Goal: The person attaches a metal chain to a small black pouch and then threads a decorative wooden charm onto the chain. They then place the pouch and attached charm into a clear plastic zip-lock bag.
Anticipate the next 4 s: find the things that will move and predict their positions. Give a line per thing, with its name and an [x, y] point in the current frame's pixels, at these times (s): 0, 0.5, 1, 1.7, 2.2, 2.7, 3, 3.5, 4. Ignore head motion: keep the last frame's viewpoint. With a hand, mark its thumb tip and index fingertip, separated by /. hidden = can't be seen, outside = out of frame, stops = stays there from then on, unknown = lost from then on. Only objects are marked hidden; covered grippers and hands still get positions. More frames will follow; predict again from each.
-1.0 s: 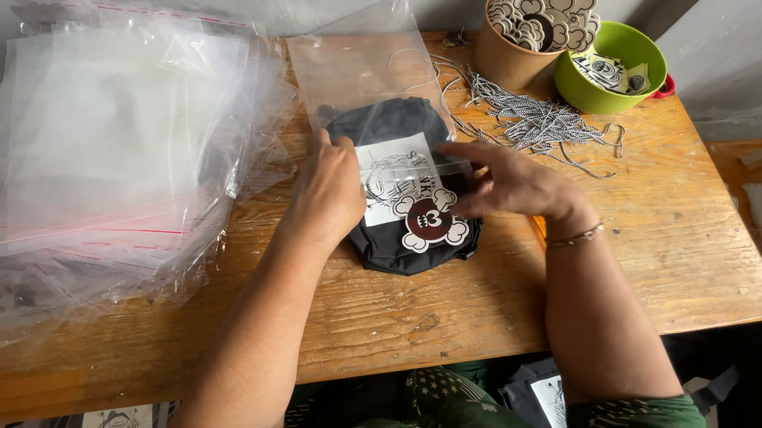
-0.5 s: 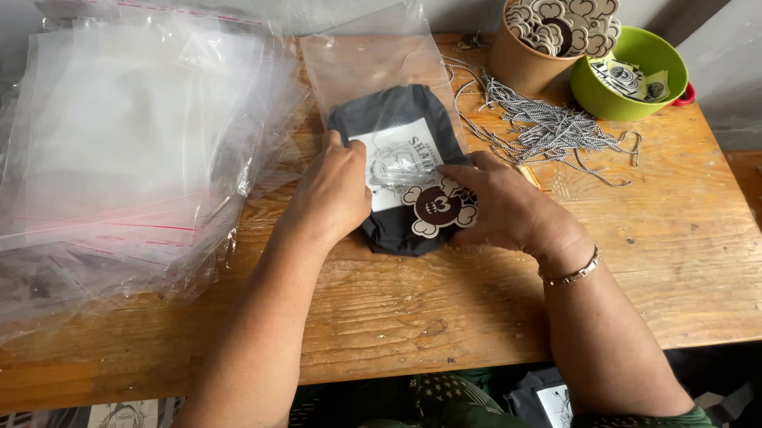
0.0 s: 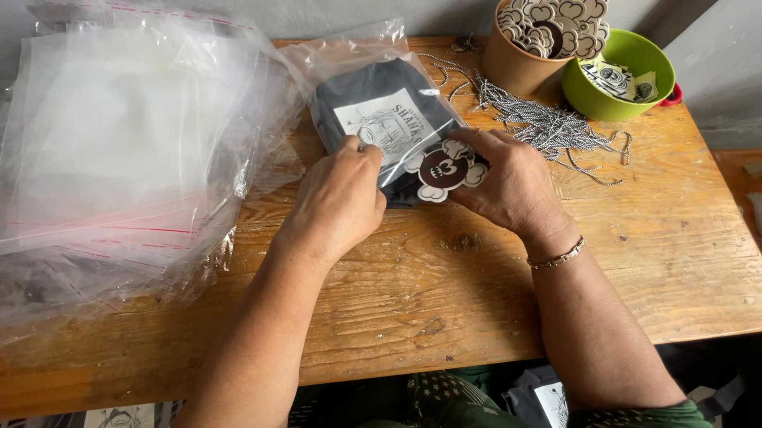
skull-shaped wooden charm: [444, 169] [450, 189] [451, 195] [448, 200] [445, 202] [443, 200] [437, 194] [436, 168] [436, 166]
left hand: [367, 190]/[368, 163] [400, 165]/[393, 159] [409, 160]/[407, 157] [412, 165]/[406, 157] [402, 150]/[408, 136] [419, 159]/[407, 161] [412, 181]/[408, 172] [415, 190]/[409, 183] [412, 191]/[412, 181]
right hand: [443, 189]/[449, 131] [459, 240]/[461, 172] [478, 230]/[452, 176] [457, 224]/[443, 161] [461, 209]/[470, 172] [461, 197]/[470, 188] [445, 211]/[459, 191] [436, 198]/[465, 185] [446, 226]/[464, 140]

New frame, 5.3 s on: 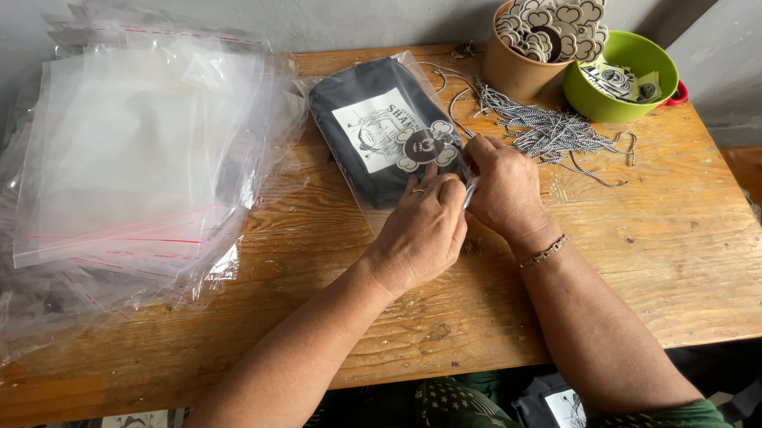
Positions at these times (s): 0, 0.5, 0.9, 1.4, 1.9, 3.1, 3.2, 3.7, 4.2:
black pouch with white label: [381, 131] [383, 132] [380, 129] [380, 132] [378, 145] [370, 148] stops
skull-shaped wooden charm: [425, 146] [419, 151] [417, 151] [413, 159] [418, 165] [400, 169] stops
clear zip-lock bag: [383, 140] [385, 146] [382, 142] [383, 147] [386, 168] [370, 158] stops
left hand: [465, 209]/[459, 202] [422, 164]/[371, 143] [440, 181]/[381, 146] [429, 184]/[391, 151] [442, 169]/[421, 166] [615, 78]/[611, 74] [609, 80]/[606, 76] [621, 73]/[612, 89] [660, 54]/[652, 68]
right hand: [457, 178]/[471, 166] [446, 196]/[455, 160] [433, 187]/[441, 165] [455, 216]/[431, 178] [535, 183]/[531, 150] [632, 66]/[623, 78] [633, 81]/[621, 85] [644, 68]/[658, 75] [663, 68]/[667, 61]

